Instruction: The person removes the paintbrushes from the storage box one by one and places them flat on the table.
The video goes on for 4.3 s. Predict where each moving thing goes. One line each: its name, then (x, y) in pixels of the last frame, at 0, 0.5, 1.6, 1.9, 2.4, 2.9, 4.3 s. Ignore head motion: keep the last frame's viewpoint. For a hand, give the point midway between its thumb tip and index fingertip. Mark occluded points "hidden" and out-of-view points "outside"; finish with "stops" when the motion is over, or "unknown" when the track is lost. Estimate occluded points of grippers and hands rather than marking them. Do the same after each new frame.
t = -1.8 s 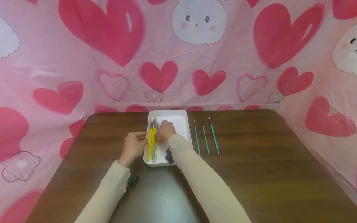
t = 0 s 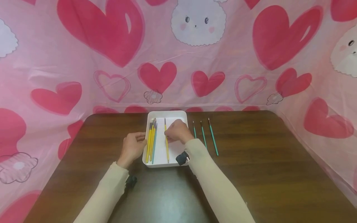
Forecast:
thin yellow paintbrush: (167, 141) (177, 140) (188, 138) (192, 136) (197, 134) (203, 133) (219, 133)
right hand: (166, 134) (175, 135) (187, 132) (191, 131) (197, 130) (202, 129) (219, 130)

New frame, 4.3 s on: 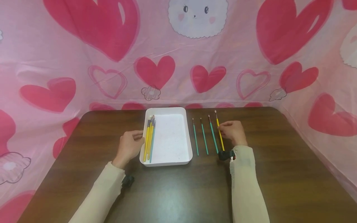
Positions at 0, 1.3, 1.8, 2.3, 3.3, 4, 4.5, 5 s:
right hand: (220, 127) (221, 131) (222, 129) (216, 124) (170, 128) (152, 136) (148, 139) (149, 140)

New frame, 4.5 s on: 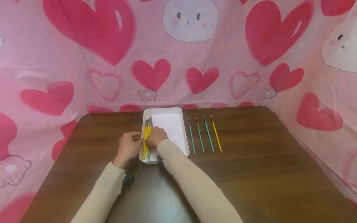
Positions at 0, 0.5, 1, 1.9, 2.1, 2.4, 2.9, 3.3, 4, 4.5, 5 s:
light teal paintbrush: (150, 140) (151, 140) (153, 139) (167, 136) (171, 136) (177, 134) (183, 132) (190, 131) (199, 130) (205, 128) (212, 127)
right hand: (146, 139) (146, 140) (152, 140) (166, 136) (169, 135) (175, 134) (183, 131) (188, 130) (198, 127) (205, 126) (212, 125)

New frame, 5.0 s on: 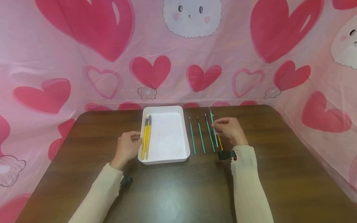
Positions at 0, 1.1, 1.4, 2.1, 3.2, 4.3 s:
light teal paintbrush: (214, 127) (223, 128) (224, 130) stops
right hand: (214, 125) (224, 127) (225, 129) (226, 130) (226, 128) (179, 122)

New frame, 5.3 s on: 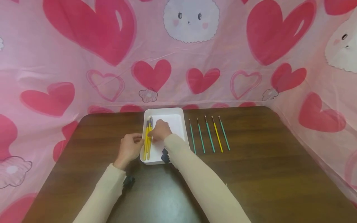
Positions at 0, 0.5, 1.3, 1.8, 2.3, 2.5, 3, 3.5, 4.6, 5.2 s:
thick yellow flat paintbrush: (150, 139) (148, 139) (156, 136) (167, 134) (180, 134) (182, 135) (192, 131) (198, 129) (217, 127) (225, 127)
right hand: (151, 132) (146, 138) (156, 135) (166, 135) (180, 135) (182, 135) (191, 131) (198, 129) (216, 125) (225, 125)

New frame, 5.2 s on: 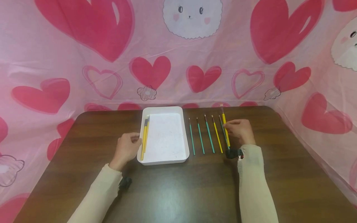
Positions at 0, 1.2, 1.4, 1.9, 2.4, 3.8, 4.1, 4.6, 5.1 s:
thick yellow flat paintbrush: (226, 128) (232, 130) stops
right hand: (226, 125) (233, 129) (233, 129) (234, 131) (234, 126) (168, 123) (157, 127) (146, 131) (144, 135)

